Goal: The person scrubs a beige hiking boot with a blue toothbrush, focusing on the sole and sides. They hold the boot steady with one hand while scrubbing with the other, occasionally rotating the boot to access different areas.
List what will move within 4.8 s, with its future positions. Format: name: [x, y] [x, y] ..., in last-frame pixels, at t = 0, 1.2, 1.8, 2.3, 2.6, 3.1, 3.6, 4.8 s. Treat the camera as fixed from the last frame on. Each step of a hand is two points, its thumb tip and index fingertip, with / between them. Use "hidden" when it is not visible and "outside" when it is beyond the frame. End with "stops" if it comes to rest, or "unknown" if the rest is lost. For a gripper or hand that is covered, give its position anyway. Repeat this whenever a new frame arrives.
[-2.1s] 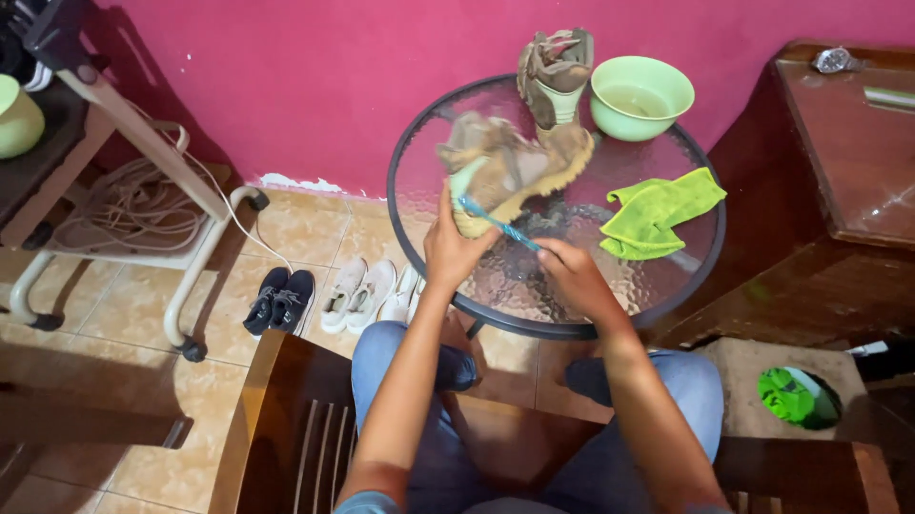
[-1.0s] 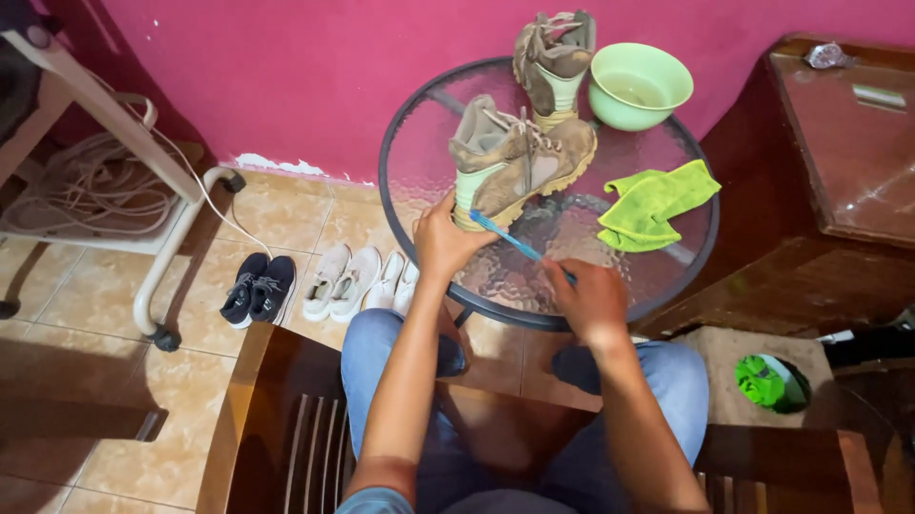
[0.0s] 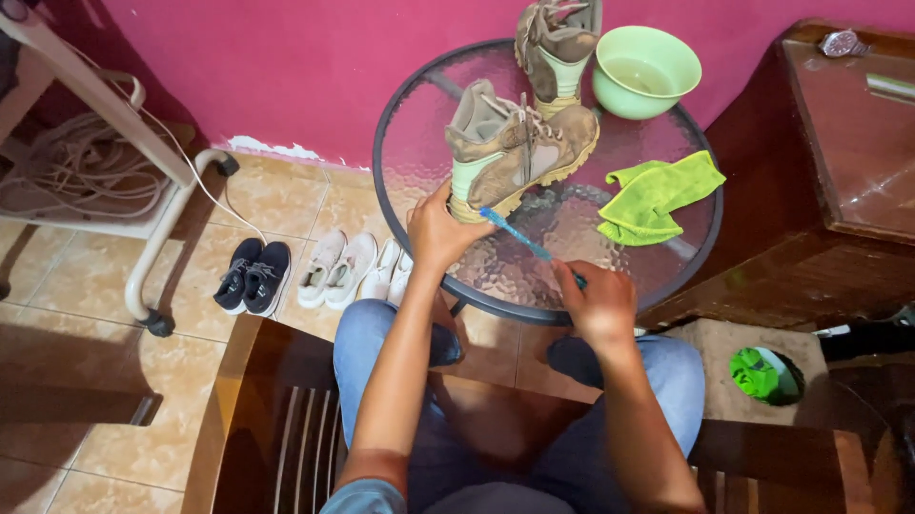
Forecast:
blue toothbrush: [528, 244] [536, 227] [530, 198] [537, 194] [544, 193] [531, 201] stops
left hand: [498, 225]/[459, 176] [502, 220]/[462, 188] [507, 227]/[467, 175] [506, 224]/[463, 176] [509, 222]/[460, 177] [500, 213]/[441, 154] [494, 208]/[429, 149] [493, 213]/[436, 144]
right hand: [555, 268]/[559, 274] [539, 227]/[535, 238] [554, 227]/[549, 232] [554, 228]/[549, 235] [557, 225]/[549, 240] [552, 228]/[550, 239] [551, 229]/[550, 245] [550, 233]/[548, 249]

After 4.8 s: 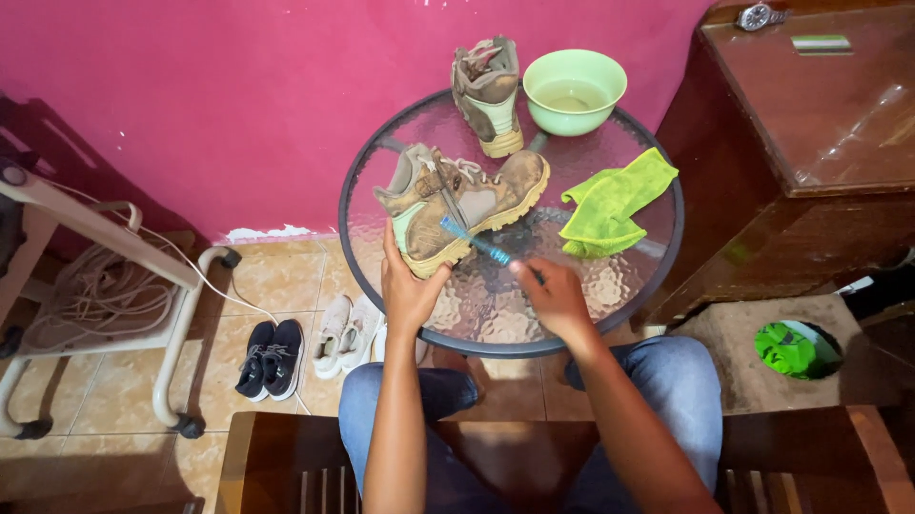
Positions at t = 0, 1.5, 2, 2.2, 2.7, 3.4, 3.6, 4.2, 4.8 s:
blue toothbrush: [488, 248] [491, 183] [503, 206] [495, 199] [493, 183] [504, 177] [507, 166] [499, 172] [501, 172]
left hand: [452, 265]/[385, 215] [466, 243]/[387, 209] [469, 243]/[389, 208] [468, 241]/[388, 208] [467, 243]/[389, 209] [475, 246]/[392, 207] stops
right hand: [514, 270]/[518, 284] [514, 186]/[522, 190] [527, 201]/[533, 202] [516, 199]/[525, 202] [518, 184]/[525, 188] [528, 175]/[537, 185] [532, 169]/[541, 177] [529, 172]/[535, 181] [526, 178]/[531, 185]

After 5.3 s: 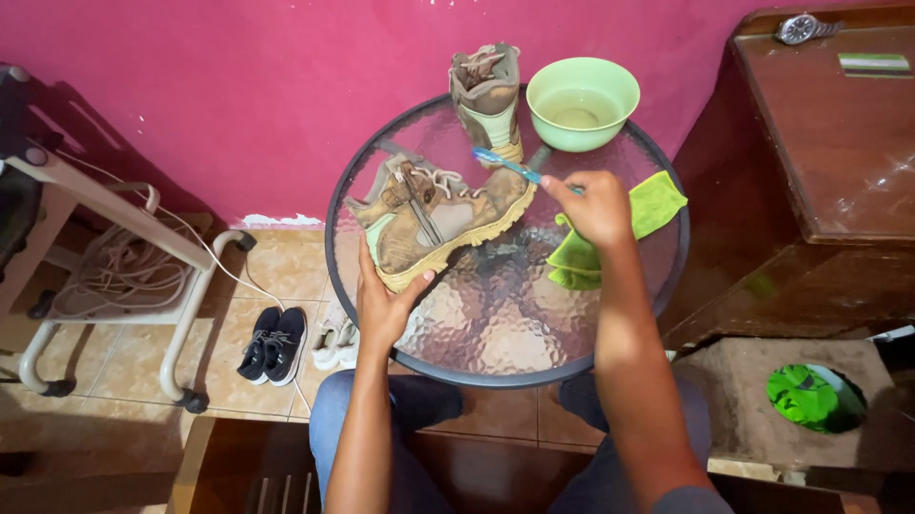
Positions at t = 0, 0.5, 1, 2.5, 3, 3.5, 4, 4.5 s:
beige hiking boot: [432, 220] [414, 220] [421, 222] [420, 222] [410, 224] [420, 224] stops
blue toothbrush: [522, 171] [496, 197] [506, 193] [494, 203] [483, 200] [491, 208] [506, 193] [486, 259]
left hand: [436, 270]/[358, 226] [429, 280]/[340, 236] [430, 287]/[370, 247] [431, 285]/[375, 247] [441, 287]/[379, 255] [461, 306]/[413, 263] [482, 290]/[404, 256] [477, 282]/[404, 257]
right hand: [544, 184]/[556, 196] [516, 205]/[530, 219] [516, 204]/[533, 217] [513, 211]/[530, 231] [499, 212]/[521, 232] [508, 214]/[525, 232] [528, 198]/[534, 219] [507, 257]/[513, 252]

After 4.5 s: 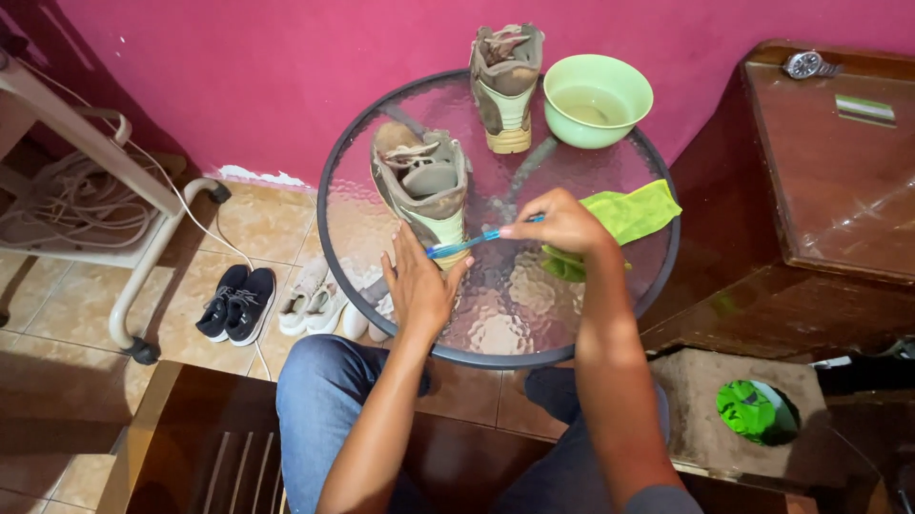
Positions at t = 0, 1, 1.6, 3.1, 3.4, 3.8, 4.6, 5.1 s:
blue toothbrush: [483, 237] [486, 226] [484, 229] [446, 226] [435, 226] [433, 231] [471, 251] [478, 252]
right hand: [506, 238]/[511, 234] [504, 226]/[511, 222] [503, 228]/[512, 224] [469, 242]/[483, 246] [458, 248]/[467, 245] [453, 249]/[460, 255] [490, 272]/[498, 279] [496, 268]/[506, 275]

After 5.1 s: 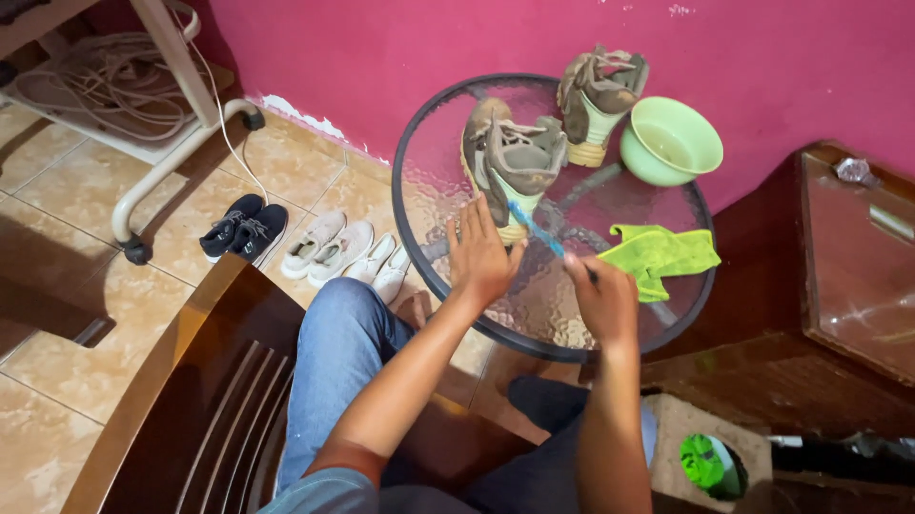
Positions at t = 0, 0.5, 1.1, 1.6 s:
blue toothbrush: [548, 240] [547, 230] [555, 197] [570, 190]
right hand: [563, 258]/[565, 269] [563, 245]/[568, 251] [578, 197]/[585, 193] [587, 188]/[595, 184]

